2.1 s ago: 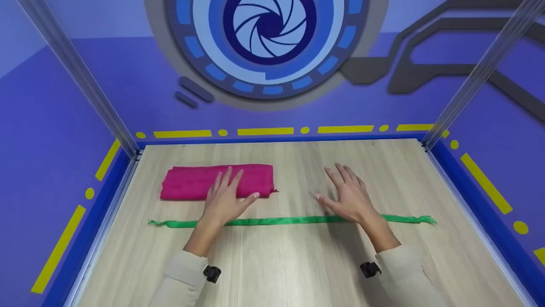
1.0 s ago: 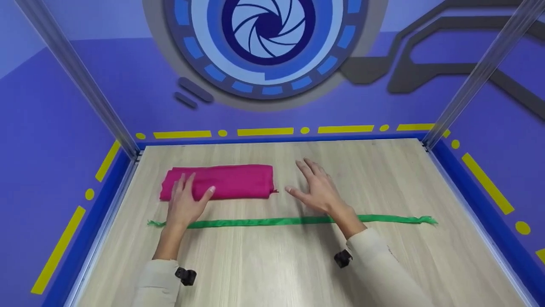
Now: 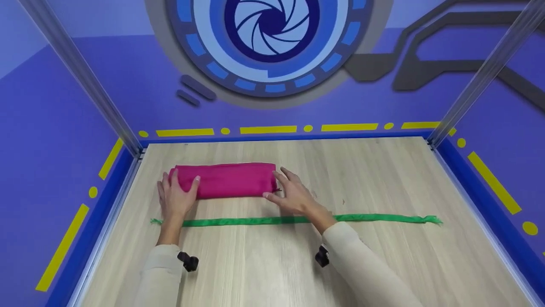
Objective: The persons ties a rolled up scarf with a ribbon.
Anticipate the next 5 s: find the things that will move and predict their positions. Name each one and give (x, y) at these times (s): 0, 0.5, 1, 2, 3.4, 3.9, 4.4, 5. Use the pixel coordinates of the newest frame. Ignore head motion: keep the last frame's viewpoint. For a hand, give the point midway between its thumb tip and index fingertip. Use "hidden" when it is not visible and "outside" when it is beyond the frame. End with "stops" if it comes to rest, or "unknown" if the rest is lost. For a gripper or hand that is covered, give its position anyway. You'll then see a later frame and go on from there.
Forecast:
rolled pink scarf: (221, 180) (221, 180) (223, 180) (230, 181) (248, 186) (266, 188) (287, 191) (298, 192)
left hand: (190, 178) (187, 178) (188, 181) (195, 183) (202, 189) (220, 189) (242, 192) (254, 195)
right hand: (272, 186) (267, 186) (263, 191) (275, 193) (298, 189) (315, 191) (339, 193) (350, 196)

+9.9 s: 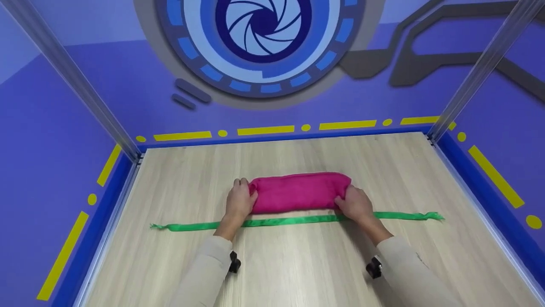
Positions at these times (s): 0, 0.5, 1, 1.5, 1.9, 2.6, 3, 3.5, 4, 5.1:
rolled pink scarf: (299, 192) (299, 190) (298, 188) (300, 188) (302, 193) (309, 199) (314, 204) (317, 212) (317, 217) (314, 223)
left hand: (255, 191) (255, 183) (256, 179) (257, 186) (263, 195) (278, 216) (289, 233) (303, 248) (307, 258) (296, 243)
right hand: (344, 200) (347, 193) (350, 188) (352, 180) (353, 176) (351, 167) (348, 166) (342, 166) (336, 168) (344, 176)

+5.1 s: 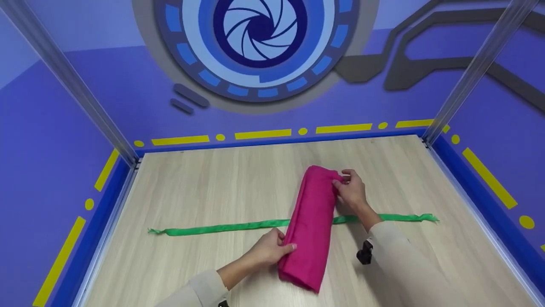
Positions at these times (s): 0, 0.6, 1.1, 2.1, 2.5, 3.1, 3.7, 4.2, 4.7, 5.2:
left hand: (294, 246) (299, 244) (303, 242) (306, 251) (305, 254) (303, 253) (298, 248) (286, 239) (269, 227) (262, 219)
right hand: (341, 178) (333, 188) (332, 180) (312, 177) (313, 180) (313, 182) (313, 180) (321, 183) (327, 189) (332, 195)

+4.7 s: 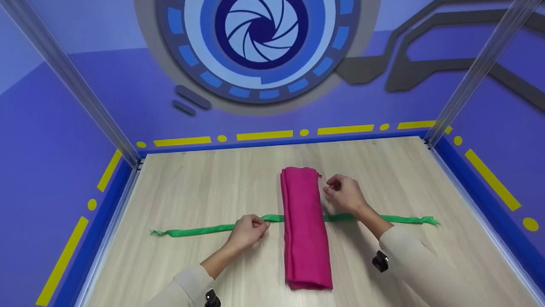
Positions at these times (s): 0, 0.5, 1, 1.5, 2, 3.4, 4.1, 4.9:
left hand: (270, 228) (264, 220) (262, 215) (262, 223) (262, 227) stops
right hand: (328, 190) (333, 196) (337, 200) (342, 210) (349, 220) stops

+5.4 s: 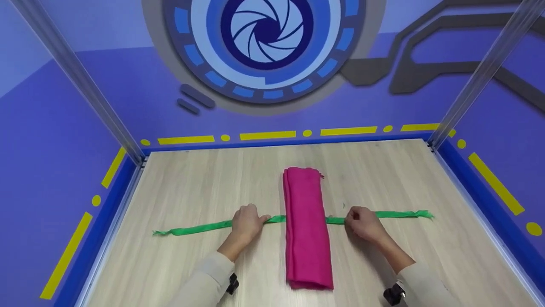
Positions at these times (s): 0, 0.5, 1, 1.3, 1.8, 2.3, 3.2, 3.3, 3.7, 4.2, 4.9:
green ribbon: (281, 218) (281, 221) (281, 217) (281, 215) (282, 212) (287, 206) (306, 195) (306, 195) (305, 196) (305, 193) (305, 200)
left hand: (267, 222) (263, 222) (272, 211) (278, 208) (284, 196) (292, 191) (308, 196) stops
right hand: (351, 223) (345, 213) (341, 207) (340, 204) (337, 198) (329, 193) (310, 196) (310, 197) (310, 198) (308, 202) (313, 202)

